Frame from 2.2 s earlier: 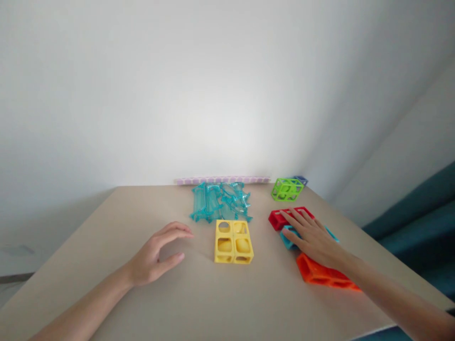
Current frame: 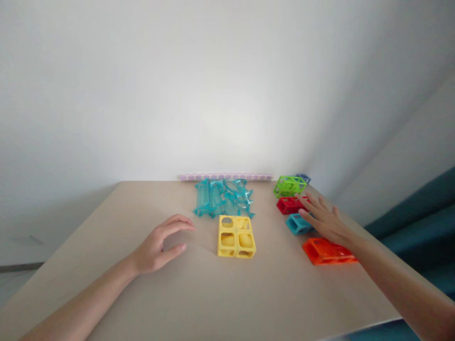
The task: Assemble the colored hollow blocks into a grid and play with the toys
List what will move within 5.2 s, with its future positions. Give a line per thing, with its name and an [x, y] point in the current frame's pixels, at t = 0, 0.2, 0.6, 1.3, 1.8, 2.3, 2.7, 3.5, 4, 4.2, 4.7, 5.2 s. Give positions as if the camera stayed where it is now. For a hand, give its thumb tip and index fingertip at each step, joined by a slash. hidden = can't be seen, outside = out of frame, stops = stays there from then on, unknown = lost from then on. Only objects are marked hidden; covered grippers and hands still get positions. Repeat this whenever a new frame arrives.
yellow hollow block assembly: [236, 236] [236, 236] [236, 236] [236, 236] [236, 236] [236, 236] [206, 239] [182, 225] [185, 224] [185, 221] [184, 229] [185, 226]
green hollow block assembly: [290, 187] [290, 187] [280, 185] stops
left hand: [186, 243]/[195, 232] [186, 242]/[195, 231] [186, 242]/[194, 231] [185, 243]/[194, 232] [185, 244]/[194, 232] [185, 242]/[195, 231] [193, 248]/[198, 221] [179, 223]/[174, 216] [183, 226]/[185, 218] [179, 220]/[184, 218] [179, 221]/[188, 219] [171, 211]/[190, 208]
right hand: [300, 209]/[297, 196] [302, 185]/[311, 172] [280, 185]/[287, 175] [286, 193]/[292, 181] [301, 218]/[296, 204] [285, 210]/[284, 201] [211, 235]/[218, 234] [201, 227]/[203, 210] [199, 226]/[206, 208] [203, 226]/[207, 204] [204, 233]/[210, 229] [205, 243]/[188, 240]

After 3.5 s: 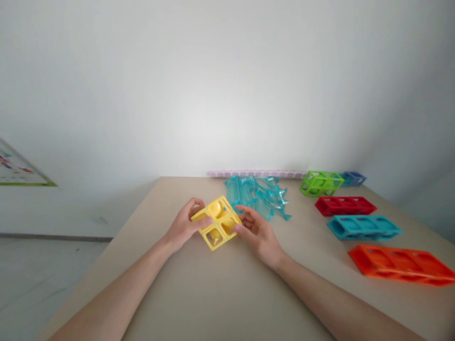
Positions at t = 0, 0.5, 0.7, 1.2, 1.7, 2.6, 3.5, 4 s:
yellow hollow block assembly: [217, 223] [218, 221] [219, 218] [219, 227] [220, 224] [226, 236] [228, 216] [226, 230]
left hand: [213, 220]/[208, 213] [217, 223]/[218, 215] [213, 217]/[217, 215] [213, 218]/[221, 217] [207, 208]/[222, 206] [228, 249]/[220, 202] [208, 210]/[210, 199] [219, 227]/[225, 218]
right hand: [236, 226]/[236, 209] [234, 224]/[239, 207] [237, 225]/[240, 203] [239, 233]/[245, 230] [241, 243]/[226, 239] [234, 228]/[234, 210] [263, 207]/[255, 212] [240, 221]/[246, 207]

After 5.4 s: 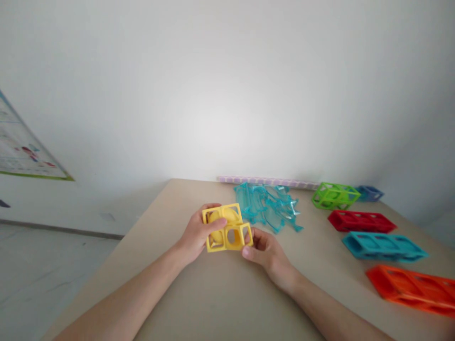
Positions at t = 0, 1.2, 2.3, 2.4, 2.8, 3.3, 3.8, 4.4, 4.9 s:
yellow hollow block assembly: [227, 228] [233, 238] [240, 250] [240, 249] [240, 244] [297, 180] [307, 199] [292, 194] [297, 193]
left hand: [227, 221]/[221, 208] [236, 253]/[233, 211] [238, 267]/[237, 214] [239, 266]/[239, 214] [240, 261]/[237, 214] [236, 253]/[235, 214] [236, 250]/[239, 220] [236, 252]/[242, 225] [234, 245]/[240, 227]
right hand: [242, 252]/[246, 246] [240, 245]/[240, 231] [296, 190]/[288, 191] [287, 191]/[280, 192] [259, 208]/[253, 199] [295, 178]/[300, 159] [302, 188]/[312, 187] [299, 191]/[288, 178] [302, 187]/[293, 175]

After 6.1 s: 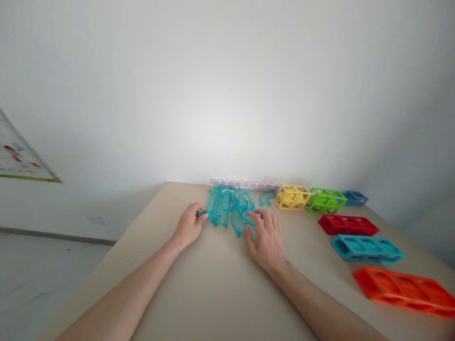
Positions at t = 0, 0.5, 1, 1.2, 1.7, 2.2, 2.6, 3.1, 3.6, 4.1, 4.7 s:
clear teal straight tube: [215, 206] [214, 205] [217, 205] [215, 205] [212, 210] [208, 206] [213, 199] [198, 199] [204, 197] [225, 216] [227, 224]
clear teal straight track piece: hidden hidden hidden hidden hidden hidden [231, 189] [208, 194] [213, 182] [205, 202] [205, 202]
left hand: [206, 215]/[205, 213] [202, 212]/[202, 210] [212, 212]/[208, 217] [205, 207]/[202, 215] [215, 216]/[205, 205] [207, 214]/[199, 202] [209, 215]/[204, 199] [200, 207]/[189, 197] [203, 205]/[198, 194] [223, 230]/[224, 209] [223, 241]/[228, 215]
right hand: [247, 224]/[248, 213] [235, 230]/[231, 213] [226, 238]/[218, 221] [226, 238]/[219, 221] [227, 238]/[220, 221] [227, 238]/[219, 220] [226, 240]/[210, 215] [225, 237]/[216, 212] [225, 238]/[216, 212] [235, 216]/[238, 211] [220, 229]/[219, 221]

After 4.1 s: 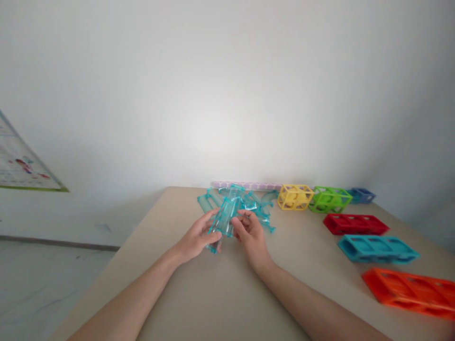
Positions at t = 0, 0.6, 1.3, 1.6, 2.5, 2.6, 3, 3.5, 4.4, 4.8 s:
clear teal straight tube: [225, 219] [227, 227] [223, 233] [223, 234] [223, 235] [223, 235] [219, 232] [214, 237] [225, 232] [222, 232]
left hand: [222, 234]/[224, 212] [223, 245]/[227, 218] [220, 224]/[227, 215] [222, 226]/[226, 212] [224, 233]/[227, 223] [224, 233]/[227, 223] [222, 231]/[223, 222] [222, 230]/[220, 217] [221, 229]/[218, 229] [219, 235]/[221, 220]
right hand: [235, 218]/[238, 214] [219, 232]/[219, 225] [219, 235]/[221, 222] [222, 235]/[219, 221] [224, 237]/[217, 220] [224, 238]/[218, 221] [225, 233]/[223, 225] [223, 235]/[220, 228] [223, 232]/[223, 230] [221, 240]/[222, 236]

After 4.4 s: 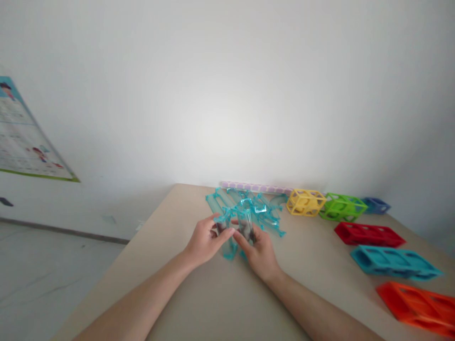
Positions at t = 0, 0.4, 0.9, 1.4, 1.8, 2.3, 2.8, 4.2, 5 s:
clear teal straight tube: [236, 233] [234, 233] [232, 237] [231, 233] [229, 238] [231, 236] [292, 214] [316, 225] [316, 225]
clear teal straight track piece: [223, 201] [223, 201] [223, 201] [223, 201] [223, 201] [223, 201] [223, 201] [212, 208] [190, 192]
clear teal straight track piece: [214, 205] [214, 205] [214, 205] [214, 205] [214, 205] [214, 205] [214, 205] [214, 205] [199, 196]
pile of clear teal curved track pieces: [258, 210] [258, 210] [258, 210] [258, 210] [258, 210] [258, 210] [258, 210] [241, 210] [238, 208]
left hand: [234, 230]/[229, 229] [232, 236]/[234, 221] [232, 232]/[230, 217] [230, 235]/[235, 218] [219, 212]/[218, 210] [219, 212]/[220, 210] [220, 222]/[232, 221] [219, 227]/[217, 217] [192, 199]/[195, 201]
right hand: [235, 233]/[234, 231] [233, 241]/[233, 237] [230, 243]/[234, 244] [231, 243]/[234, 240] [237, 267]/[240, 249] [237, 261]/[241, 244] [302, 226]/[294, 213] [252, 234]/[244, 220] [250, 230]/[244, 217]

